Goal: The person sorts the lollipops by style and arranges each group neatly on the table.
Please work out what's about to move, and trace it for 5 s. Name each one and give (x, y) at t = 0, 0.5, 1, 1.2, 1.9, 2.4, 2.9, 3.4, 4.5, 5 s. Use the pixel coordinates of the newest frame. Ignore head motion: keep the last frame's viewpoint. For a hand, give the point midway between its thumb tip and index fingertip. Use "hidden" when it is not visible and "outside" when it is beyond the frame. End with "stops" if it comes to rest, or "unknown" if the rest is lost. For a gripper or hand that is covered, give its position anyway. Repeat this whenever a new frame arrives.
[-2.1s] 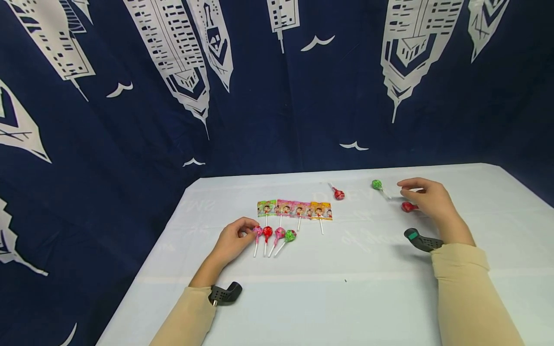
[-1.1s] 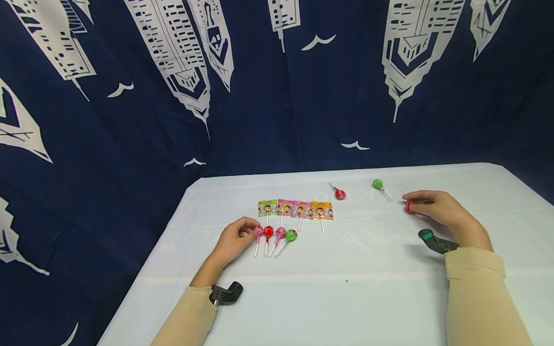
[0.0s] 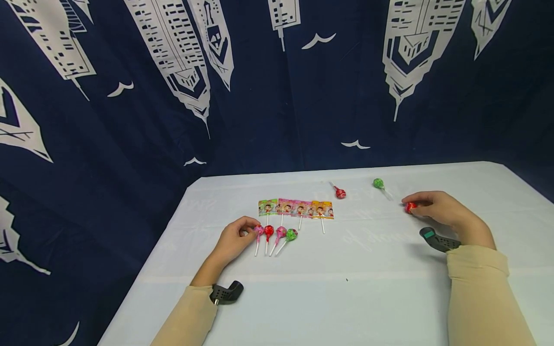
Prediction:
red round lollipop: (410, 207) (404, 201) (379, 199) (370, 199) (344, 208) (327, 219) (312, 229) (305, 237) stops
right hand: (412, 206) (403, 199) (382, 196) (375, 197) (351, 207) (333, 218) (319, 228) (312, 236) stops

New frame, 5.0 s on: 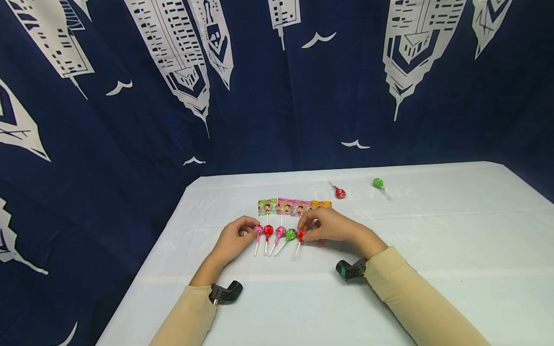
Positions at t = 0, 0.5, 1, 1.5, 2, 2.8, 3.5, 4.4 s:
right hand: (308, 236) (308, 230) (312, 211) (331, 187) (343, 184) (346, 191) stops

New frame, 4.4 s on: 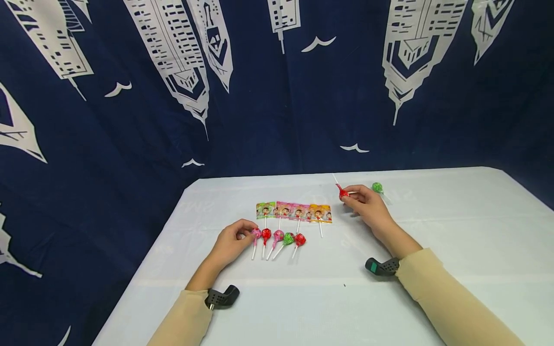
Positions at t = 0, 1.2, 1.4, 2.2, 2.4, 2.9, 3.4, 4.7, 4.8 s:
red round lollipop: (343, 193) (332, 215) (328, 219) (315, 234) (314, 235) (313, 239) stops
right hand: (348, 195) (335, 208) (331, 213) (322, 233) (321, 236) (321, 240) (319, 239) (320, 232) (321, 229)

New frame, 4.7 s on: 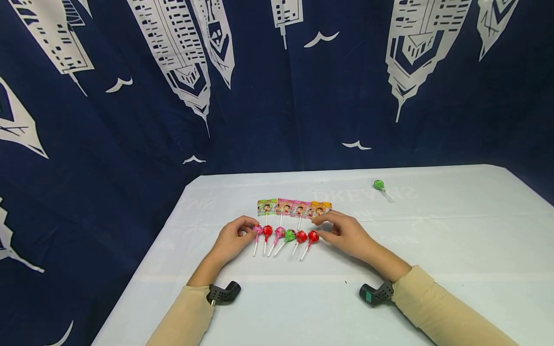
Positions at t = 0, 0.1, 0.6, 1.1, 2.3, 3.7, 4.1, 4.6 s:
right hand: (322, 229) (323, 226) (339, 208) (365, 191) (385, 181) (384, 187) (381, 188) (375, 189)

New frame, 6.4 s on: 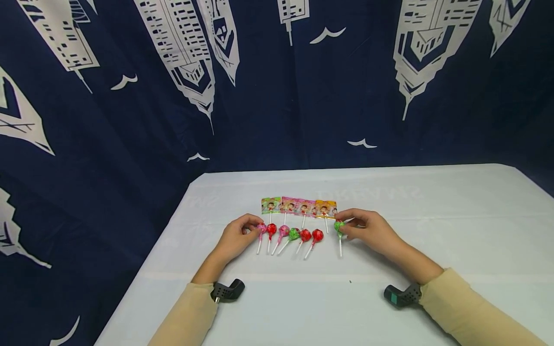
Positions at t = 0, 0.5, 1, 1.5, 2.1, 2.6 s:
green round lollipop: (339, 228) (335, 236) stops
right hand: (343, 225) (341, 233) (337, 236) (337, 237) (338, 233) (340, 229)

